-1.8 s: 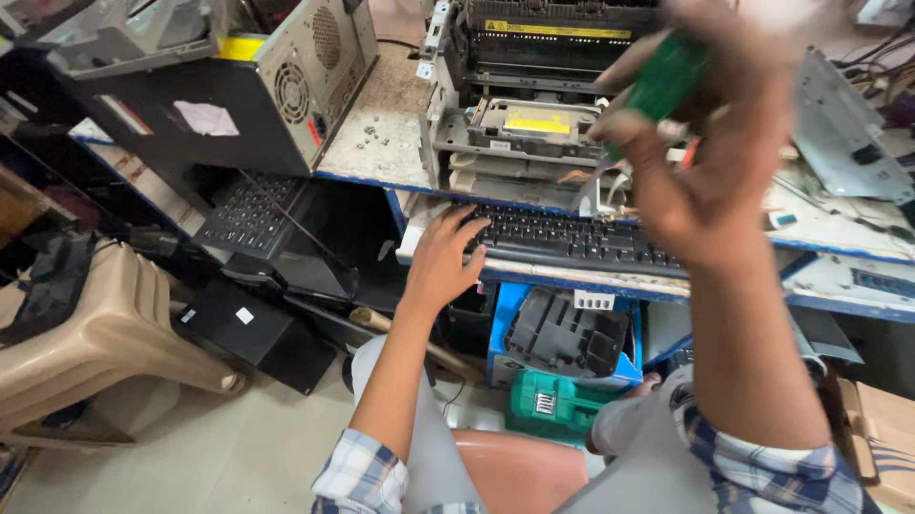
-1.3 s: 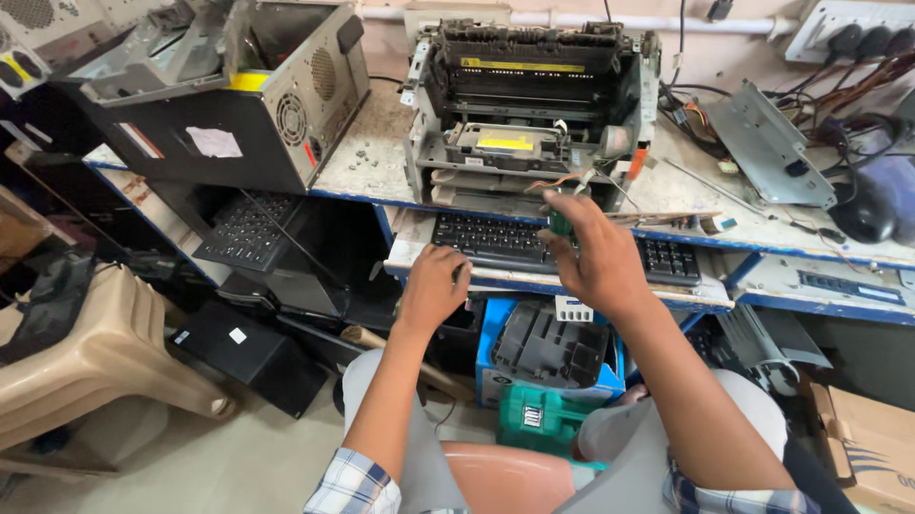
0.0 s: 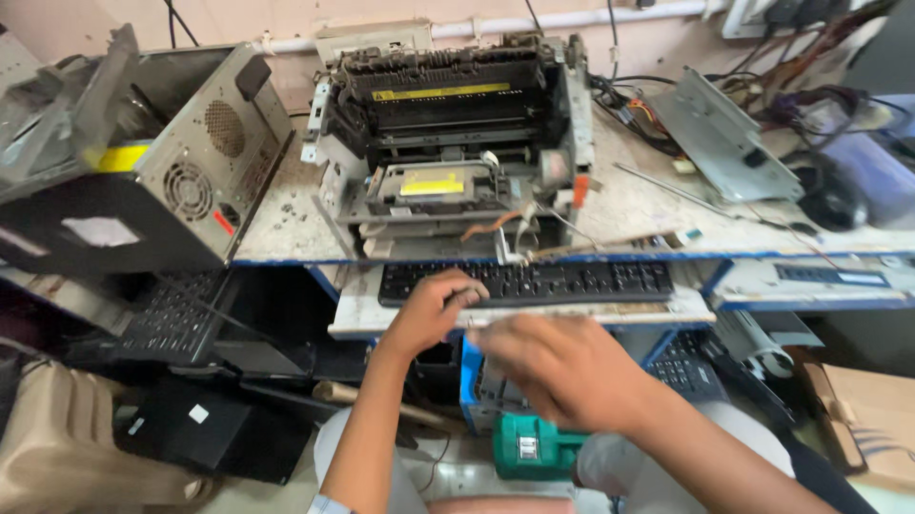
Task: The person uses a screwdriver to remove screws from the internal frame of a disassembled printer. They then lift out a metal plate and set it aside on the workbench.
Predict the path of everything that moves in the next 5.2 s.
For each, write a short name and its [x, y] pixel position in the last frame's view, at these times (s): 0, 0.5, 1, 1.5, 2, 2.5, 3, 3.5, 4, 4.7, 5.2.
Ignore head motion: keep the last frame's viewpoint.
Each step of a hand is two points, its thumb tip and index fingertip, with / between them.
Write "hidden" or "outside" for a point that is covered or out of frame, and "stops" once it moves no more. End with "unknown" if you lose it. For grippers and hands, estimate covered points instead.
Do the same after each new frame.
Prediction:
green-handled screwdriver: hidden hidden hidden [522, 269] [504, 275] [501, 277] [498, 255] [596, 122] [515, 31] [539, 35] [495, 45]
small metal screw: hidden hidden hidden hidden [458, 290] [459, 286] [461, 285] [448, 232] [484, 170] [496, 164] [443, 178]
left hand: [474, 297]/[481, 292] [468, 349]/[476, 340] [470, 304]/[482, 292] [472, 301]/[467, 292] [457, 293]/[453, 285] [460, 292]/[456, 285] [458, 292]/[458, 285] [454, 292]/[459, 269] [461, 297]/[472, 281] [471, 203]/[455, 176] [468, 195]/[453, 188]
right hand: [518, 378]/[481, 336] [554, 426]/[523, 397] [559, 402]/[538, 385] [518, 280]/[557, 259] [507, 282]/[541, 264] [506, 288]/[538, 271] [498, 264]/[539, 213] [568, 137]/[635, 66] [502, 74]/outside [521, 69]/outside [476, 87]/outside

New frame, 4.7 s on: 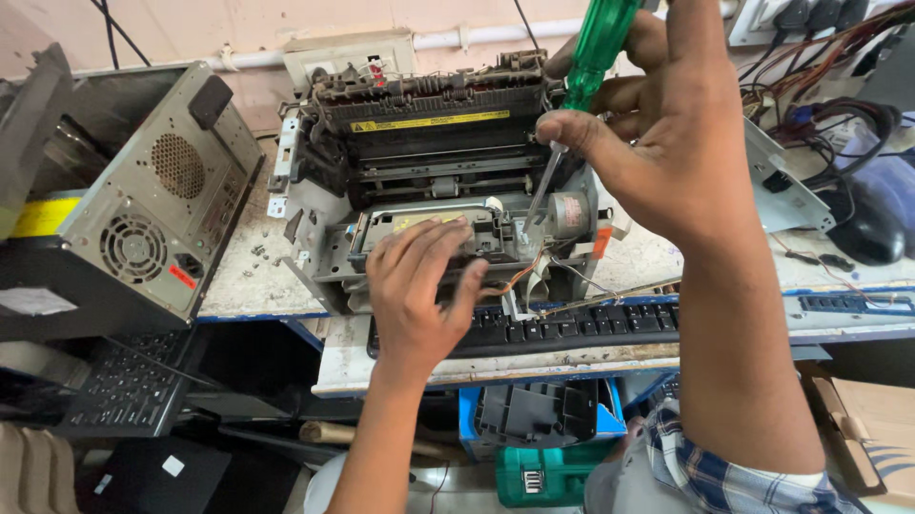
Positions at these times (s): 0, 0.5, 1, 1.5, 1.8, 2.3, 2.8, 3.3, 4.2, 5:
green-handled screwdriver: [582, 83] [529, 97] [516, 106] [509, 121] [496, 133] [547, 98] [536, 105] [524, 113] [518, 136] [544, 134]
small metal screw: [523, 234] [461, 256] [460, 257] [455, 257] [457, 257] [498, 232] hidden hidden hidden hidden
left hand: [481, 262]/[462, 231] [479, 255]/[460, 245] [477, 257]/[463, 246] [474, 256]/[463, 246] [476, 255]/[462, 245] [485, 262]/[463, 234] [483, 256]/[469, 234] [478, 257]/[468, 236] [475, 257]/[465, 236] [455, 267]/[435, 233]
right hand: [551, 117]/outside [500, 142]/outside [485, 156]/[566, 14] [478, 166]/[546, 32] [474, 172]/[526, 44] [533, 133]/[596, 26] [518, 142]/[558, 27] [512, 155]/[562, 15] [493, 118]/[513, 50] [533, 119]/[537, 36]

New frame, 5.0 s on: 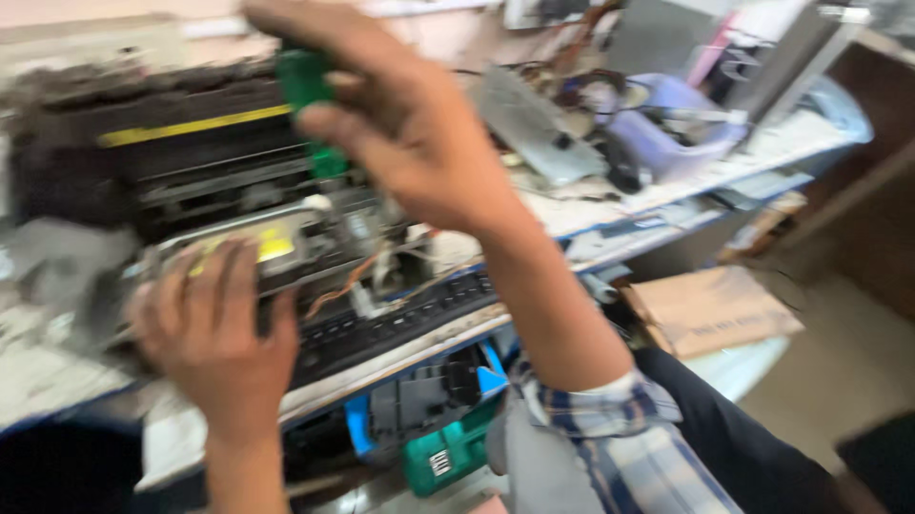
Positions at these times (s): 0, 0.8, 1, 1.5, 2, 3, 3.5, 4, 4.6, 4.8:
green-handled screwdriver: [317, 128] [294, 89] [287, 130] [287, 137] [280, 139] [307, 134] [304, 146] [297, 145] [268, 146] [332, 125]
right hand: [304, 112]/[270, 19] [278, 110]/[286, 52] [266, 102]/[255, 34] [267, 106]/[250, 22] [278, 121]/[215, 22] [284, 104]/[260, 5] [268, 121]/[235, 28] [274, 111]/[248, 33] [257, 116]/[211, 33] [315, 93]/[318, 38]

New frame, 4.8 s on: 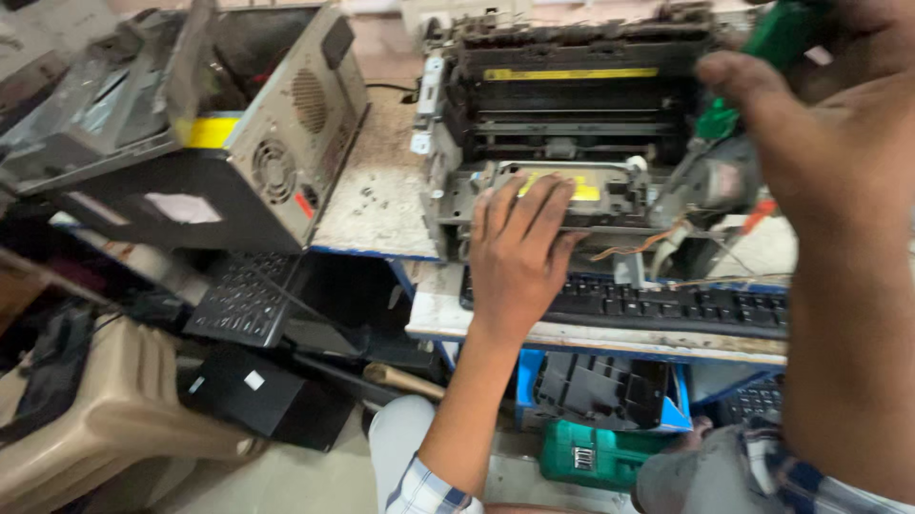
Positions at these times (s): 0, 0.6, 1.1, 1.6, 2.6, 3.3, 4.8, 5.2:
green-handled screwdriver: [726, 109] [721, 111] [743, 94] [785, 69] [580, 181] [591, 183] [569, 24] [548, 40]
small metal screw: hidden hidden hidden hidden [480, 256] [493, 258] [519, 169] [515, 172]
left hand: [580, 231]/[566, 184] [579, 232]/[571, 183] [464, 233]/[446, 208] [385, 215]/[368, 208] [489, 273]/[478, 267] [491, 267]/[479, 262] [422, 149]/[423, 159] [430, 155]/[427, 158]
right hand: [727, 76]/[768, 24] [730, 73]/[747, 22] [757, 45]/outside [867, 33]/[812, 40] [629, 149]/[676, 71] [619, 165]/[673, 57] [559, 43]/outside [540, 61]/outside

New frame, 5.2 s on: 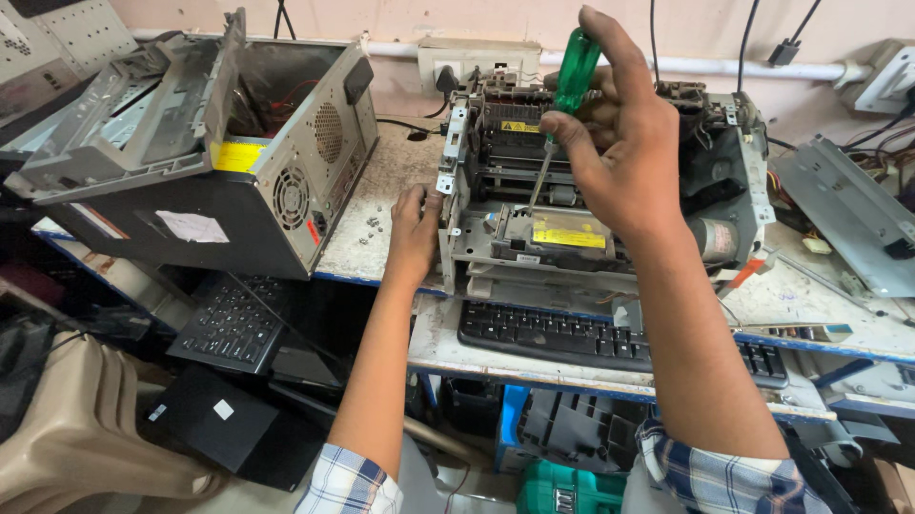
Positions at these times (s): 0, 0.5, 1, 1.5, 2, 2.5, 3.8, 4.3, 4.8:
green-handled screwdriver: [563, 103] [546, 109] [550, 110] [544, 118] [539, 116] [549, 124] [542, 124] [550, 126] [550, 122]
right hand: [553, 119]/[594, 29] [523, 132]/[558, 38] [542, 112]/[560, 33] [540, 97]/[546, 42] [538, 93]/[551, 35] [542, 100]/[561, 48] [524, 99]/[537, 43] [535, 92]/[565, 44] [531, 101]/[547, 36]

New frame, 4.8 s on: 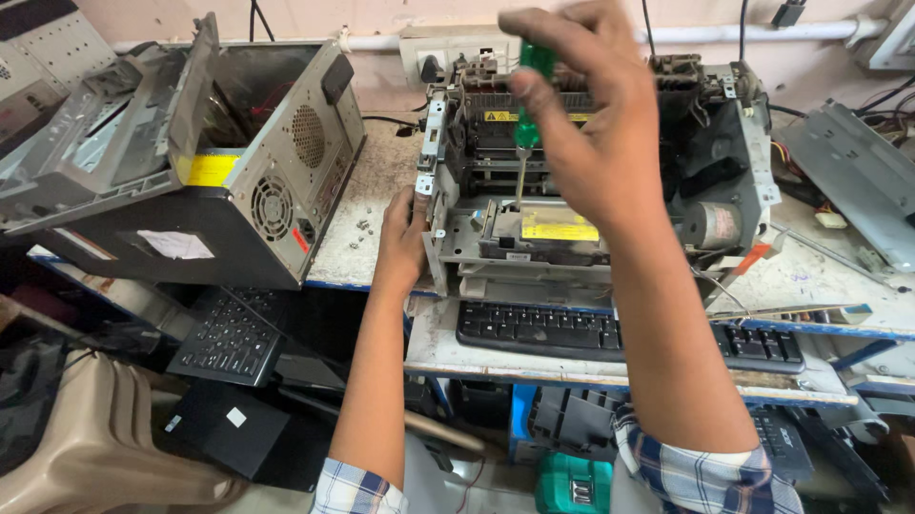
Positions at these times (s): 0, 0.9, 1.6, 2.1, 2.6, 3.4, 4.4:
green-handled screwdriver: [528, 117] [534, 120] [535, 112] [528, 105] [538, 99] [568, 92] hidden
left hand: [424, 192]/[431, 196] [425, 193]/[433, 197] [426, 201]/[435, 192] [424, 200]/[432, 187] [426, 195]/[433, 193] [427, 190]/[433, 193] [421, 283]/[424, 274]
right hand: [505, 95]/[516, 21] [513, 93]/[530, 24] [516, 79]/[530, 8] [524, 97]/[520, 2] [538, 89]/[546, 3] [574, 78]/[604, 2] [648, 211]/[654, 186]

